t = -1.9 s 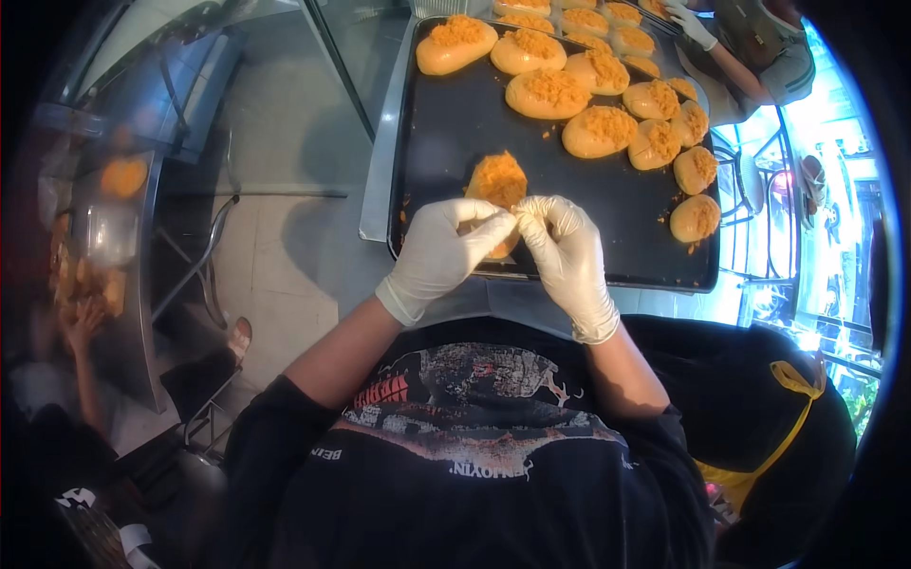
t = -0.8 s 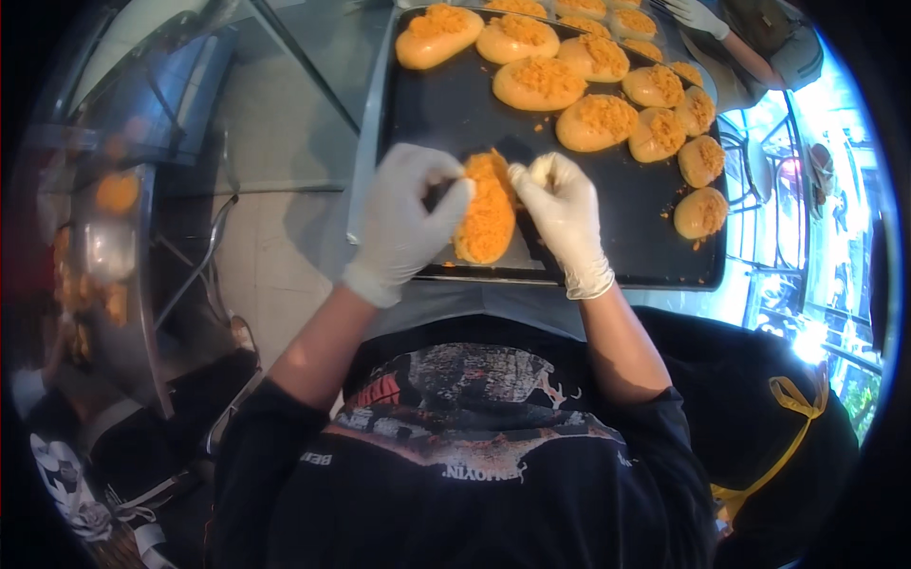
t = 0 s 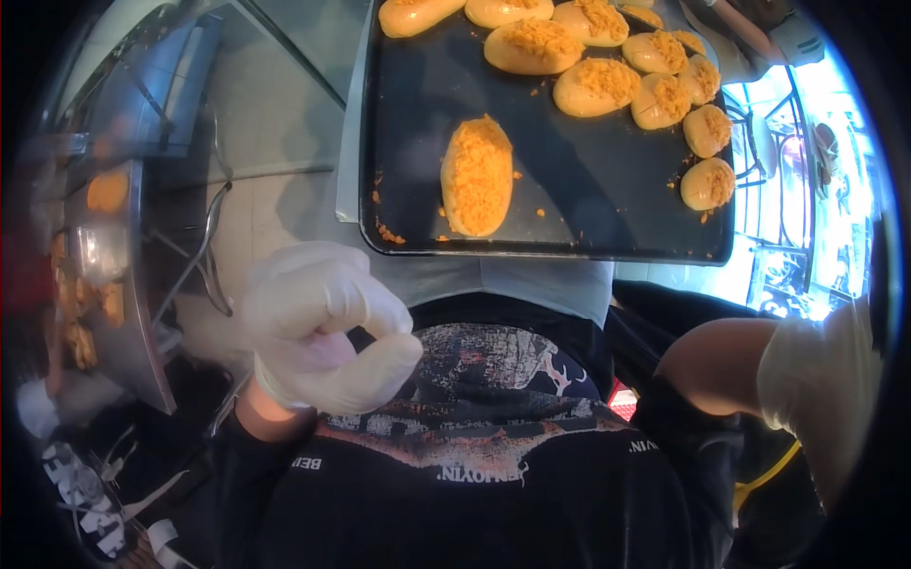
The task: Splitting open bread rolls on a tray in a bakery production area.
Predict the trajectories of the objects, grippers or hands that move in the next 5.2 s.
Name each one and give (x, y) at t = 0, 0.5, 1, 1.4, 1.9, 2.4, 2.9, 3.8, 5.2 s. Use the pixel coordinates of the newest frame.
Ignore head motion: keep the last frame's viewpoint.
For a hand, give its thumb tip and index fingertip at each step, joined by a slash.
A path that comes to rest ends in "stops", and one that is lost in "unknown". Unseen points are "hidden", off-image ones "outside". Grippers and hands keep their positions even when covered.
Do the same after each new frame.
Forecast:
left hand: (416, 338)/(382, 333) (434, 333)/(395, 333) (372, 369)/(327, 375) (196, 515)/(200, 482) (170, 524)/(184, 488) (169, 550)/(183, 514) (150, 548)/(169, 513) (141, 556)/(165, 526) (287, 178)/(316, 199)

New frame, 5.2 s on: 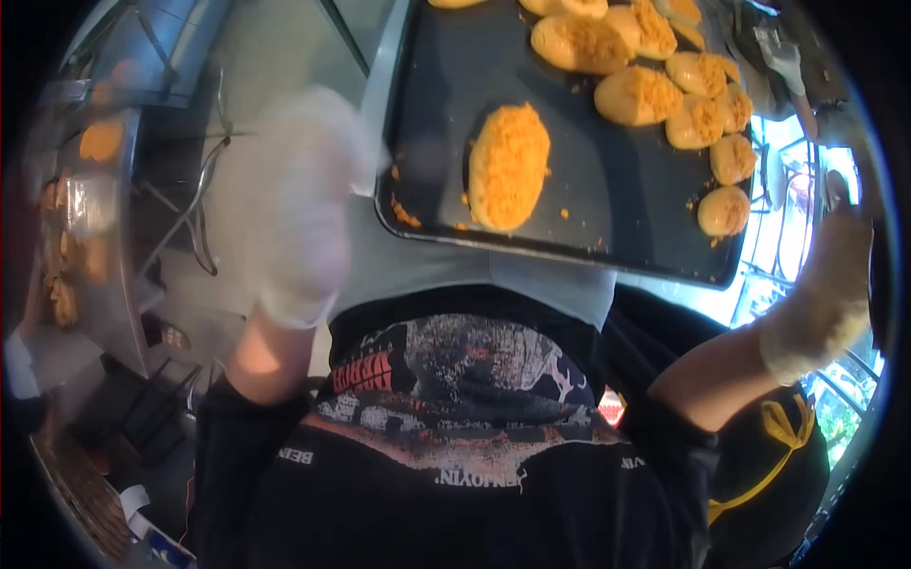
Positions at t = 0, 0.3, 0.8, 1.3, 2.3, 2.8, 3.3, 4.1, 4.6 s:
left hand: (307, 147)/(337, 175) (480, 150)/(491, 127) (504, 137)/(506, 115) (501, 129)/(507, 107) (482, 125)/(485, 106) (486, 119)/(489, 106) (488, 119)/(489, 105) (490, 151)/(492, 129) (470, 180)/(484, 163)

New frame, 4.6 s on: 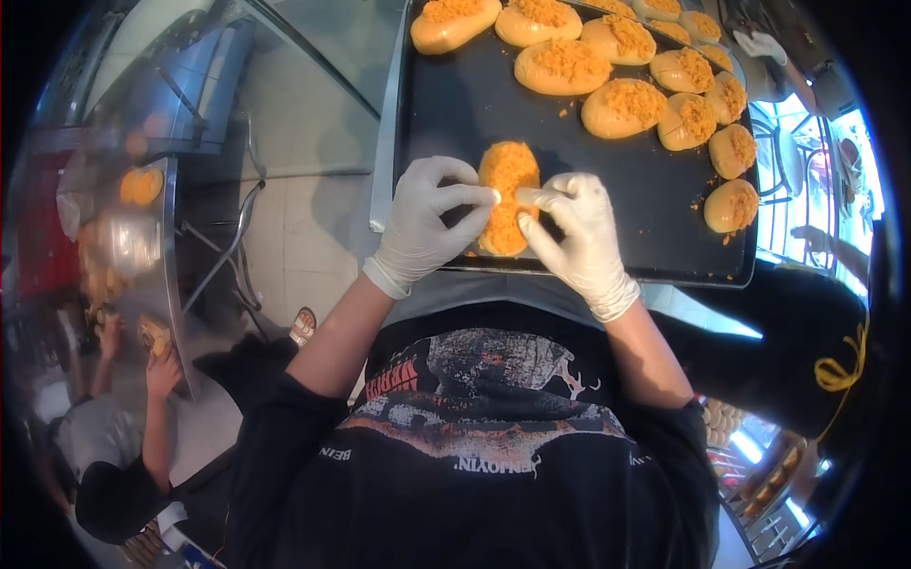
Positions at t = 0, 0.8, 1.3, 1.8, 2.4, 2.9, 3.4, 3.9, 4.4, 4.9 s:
left hand: (478, 210)/(487, 194) (493, 226)/(504, 197) (491, 221)/(505, 202) (478, 205)/(479, 194) (454, 195)/(449, 193) (483, 208)/(481, 198) (479, 194)/(473, 192) (487, 200)/(481, 197) (482, 204)/(476, 184) (488, 199)/(485, 173)
right hand: (533, 217)/(530, 191) (533, 232)/(541, 203) (531, 224)/(540, 196) (532, 216)/(543, 211) (526, 206)/(556, 231) (501, 201)/(546, 220) (516, 201)/(544, 208) (524, 197)/(532, 190) (546, 198)/(552, 198) (532, 183)/(535, 176)

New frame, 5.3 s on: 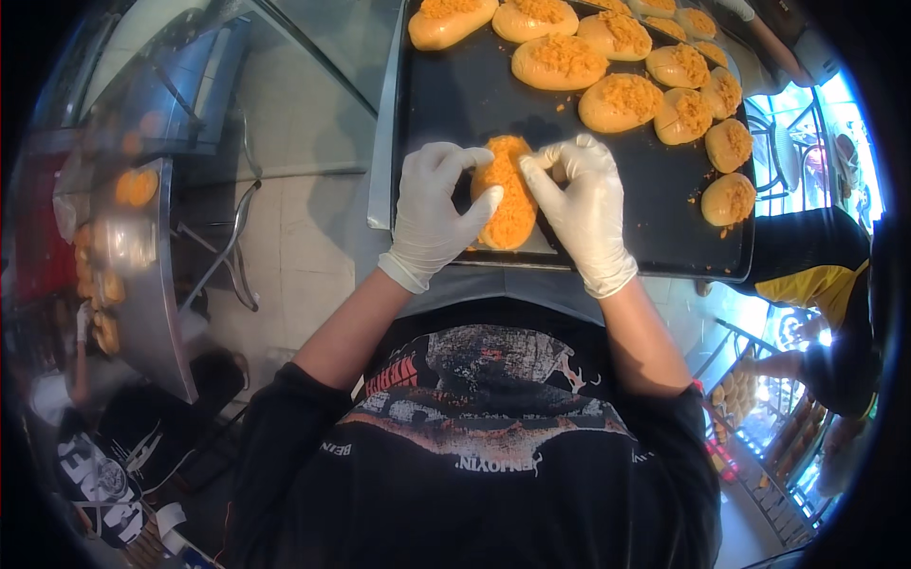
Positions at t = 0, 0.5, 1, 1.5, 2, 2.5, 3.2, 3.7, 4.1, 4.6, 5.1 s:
oval bread roll with orange floss topping: (504, 192) (506, 191) (506, 192) (503, 192) (524, 189) stops
left hand: (485, 192)/(482, 159) (486, 186)/(487, 148) (493, 194)/(496, 152) (458, 208)/(451, 215) (491, 205)/(491, 194) (450, 173)/(447, 151) (467, 226)/(474, 206) (504, 197)/(511, 181) (515, 167)/(522, 146) (510, 167)/(512, 147) (506, 164)/(503, 145)
right hand: (531, 165)/(538, 160) (546, 163)/(546, 160) (538, 225)/(543, 212) (558, 211)/(556, 189) (556, 248)/(566, 228) (555, 238)/(563, 230) (587, 230)/(590, 221) (577, 210)/(578, 199) (560, 164)/(558, 149) (542, 163)/(543, 151) (551, 163)/(545, 153)

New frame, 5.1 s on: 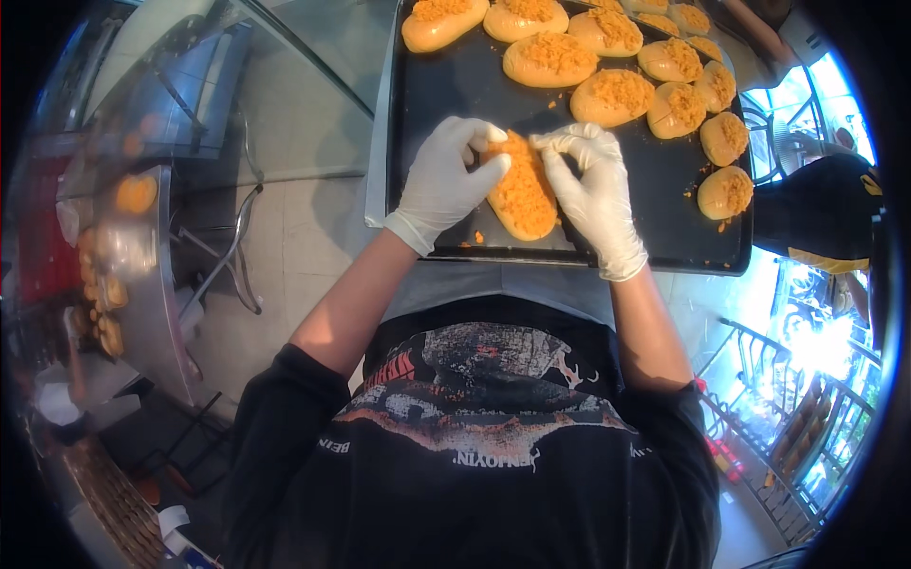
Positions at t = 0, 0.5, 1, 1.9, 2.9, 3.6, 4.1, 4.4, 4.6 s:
left hand: (499, 162)/(496, 144) (495, 157)/(490, 136) (457, 143)/(460, 130) (475, 151)/(485, 136) (487, 127)/(503, 122) (465, 136)/(480, 132) (434, 108)/(468, 73) (359, 108)/(467, 50) (378, 148)/(449, 82)
right hand: (543, 160)/(537, 150) (549, 171)/(538, 145) (544, 179)/(546, 132) (502, 172)/(496, 131) (520, 135)/(513, 106) (506, 157)/(492, 130) (501, 148)/(470, 73) (478, 105)/(448, 16) (464, 62)/(424, 16)

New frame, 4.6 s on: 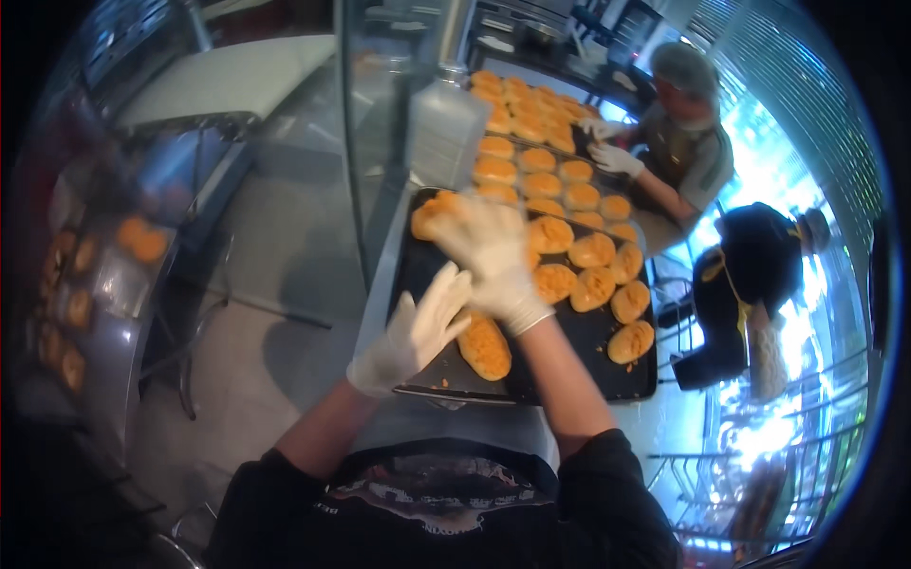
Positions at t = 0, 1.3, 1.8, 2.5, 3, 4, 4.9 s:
oval bread roll with orange floss topping: (483, 344) (483, 344) (483, 344) (483, 344) (474, 339) (442, 316) (438, 335)
clear plastic container: hidden (453, 87) (453, 81) (421, 301) (382, 336) (435, 333) (440, 342)
left hand: (409, 306)/(444, 270) (366, 403)/(366, 385) (360, 407)/(364, 397) (413, 336)/(386, 261) (342, 323)/(368, 285) (412, 318)/(437, 283) (409, 309)/(442, 296)
right hand: (462, 261)/(447, 224) (438, 107)/(449, 112) (443, 94)/(454, 98) (436, 336)/(420, 335) (467, 368)/(497, 302) (436, 349)/(483, 263) (474, 306)/(469, 268)

